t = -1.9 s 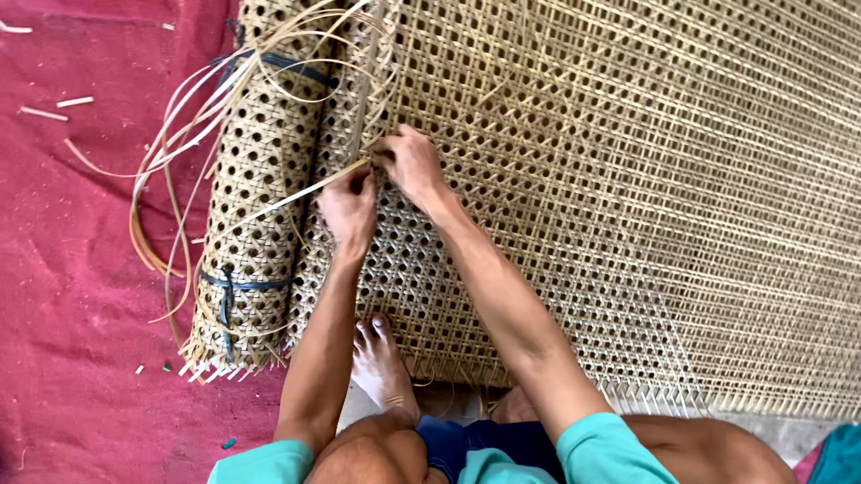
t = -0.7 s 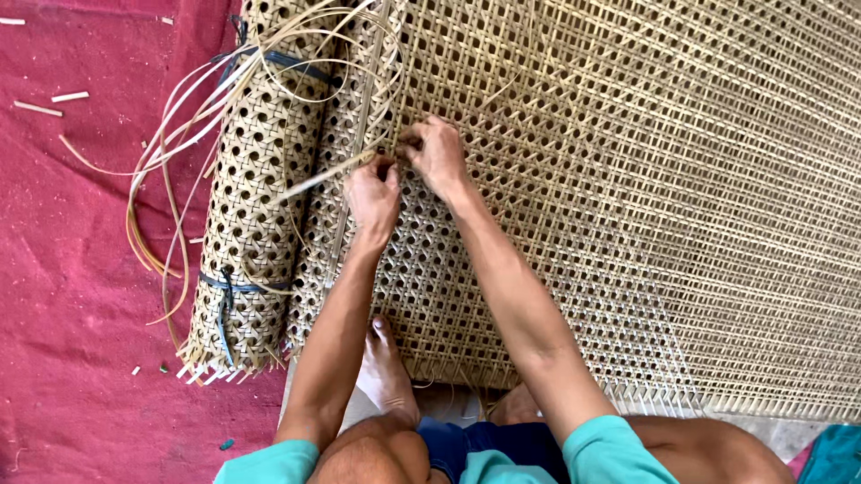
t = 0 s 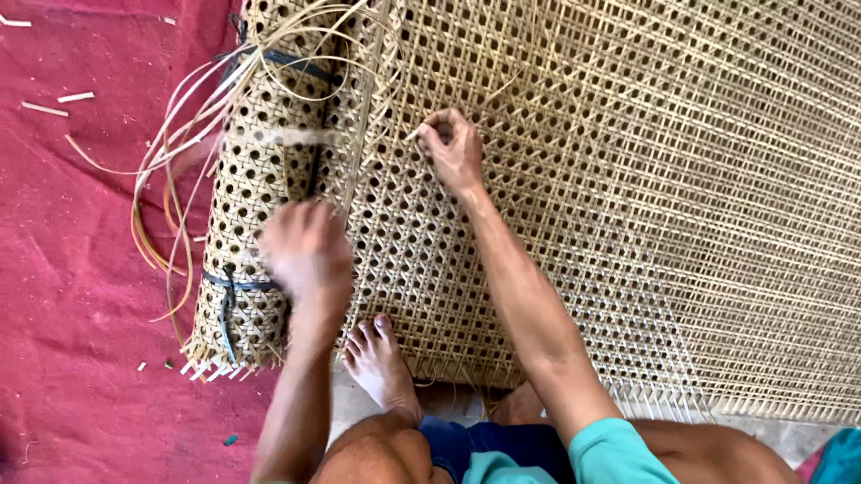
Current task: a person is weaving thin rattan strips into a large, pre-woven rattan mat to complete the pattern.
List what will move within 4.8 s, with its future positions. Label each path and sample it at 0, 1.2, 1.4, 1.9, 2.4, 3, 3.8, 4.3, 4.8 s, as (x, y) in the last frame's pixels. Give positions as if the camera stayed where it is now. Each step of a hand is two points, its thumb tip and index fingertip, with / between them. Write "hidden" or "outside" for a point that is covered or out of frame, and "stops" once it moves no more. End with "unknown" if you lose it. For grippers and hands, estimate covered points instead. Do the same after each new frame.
thin rattan strip: (383, 145) (373, 151) (403, 128) (372, 144) (550, 69) (490, 68) (675, 150) (383, 158) (401, 150)
left hand: (337, 208)/(344, 210) (429, 151)/(429, 145) (425, 132)/(426, 125) (345, 192)/(332, 182) (373, 132)/(369, 132) (363, 166)/(371, 163) (453, 185)/(456, 185) (472, 194)/(473, 186) (448, 164)/(450, 164)
right hand: (425, 125)/(429, 120) (427, 142)/(428, 130) (441, 118)/(444, 111) (438, 111)/(437, 103) (517, 85)/(513, 98) (466, 85)/(461, 94) outside (461, 214)/(453, 206) (558, 178)/(602, 159)

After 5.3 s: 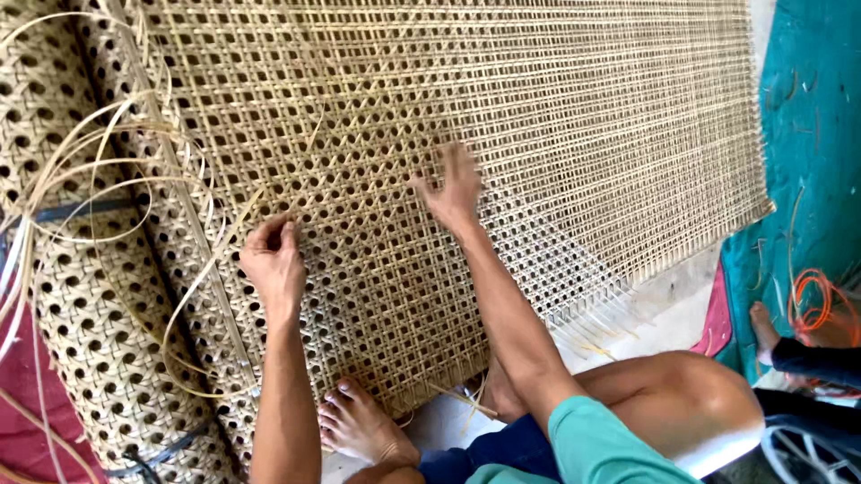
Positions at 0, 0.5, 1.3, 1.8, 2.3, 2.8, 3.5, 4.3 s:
thin rattan strip: (237, 226) (232, 236) (235, 231) (234, 224) (242, 189) (249, 194) (252, 191) (299, 102)
left hand: (297, 228)/(296, 219) (309, 212)/(308, 205) (280, 219)/(280, 209) (285, 208)/(284, 201) (309, 172)/(304, 163) (294, 200)/(296, 193) (275, 247)/(267, 237) (269, 181)/(254, 168)
right hand: (411, 173)/(449, 141) (325, 189)/(320, 183) (278, 185)/(276, 180) (279, 181)/(276, 177) (299, 121)/(298, 117) (296, 161)/(288, 153) (284, 125)/(286, 119) (365, 92)/(371, 96)

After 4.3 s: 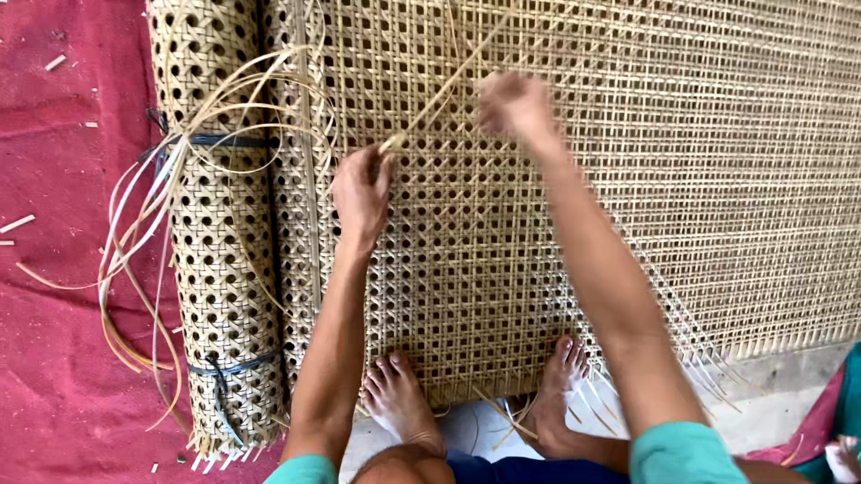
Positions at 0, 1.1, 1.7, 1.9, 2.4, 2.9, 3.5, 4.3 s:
thin rattan strip: (444, 91) (462, 69) stops
thin rattan strip: hidden hidden (427, 158) (424, 210) (272, 255) (277, 240) (289, 233) (284, 205)
left hand: (389, 159)/(378, 143) (331, 178)/(322, 159) (327, 229)/(323, 221) (295, 294)/(301, 291) (364, 251)/(366, 238) (336, 238)/(339, 231) (330, 236)/(328, 227) (357, 193)/(360, 187)
right hand: (506, 92)/(510, 97) (464, 130)/(459, 127) (512, 86)/(511, 85) (563, 92)/(560, 90) (345, 305)/(344, 301) (350, 214)/(347, 208) (345, 192)/(347, 190) (359, 159)/(359, 155)

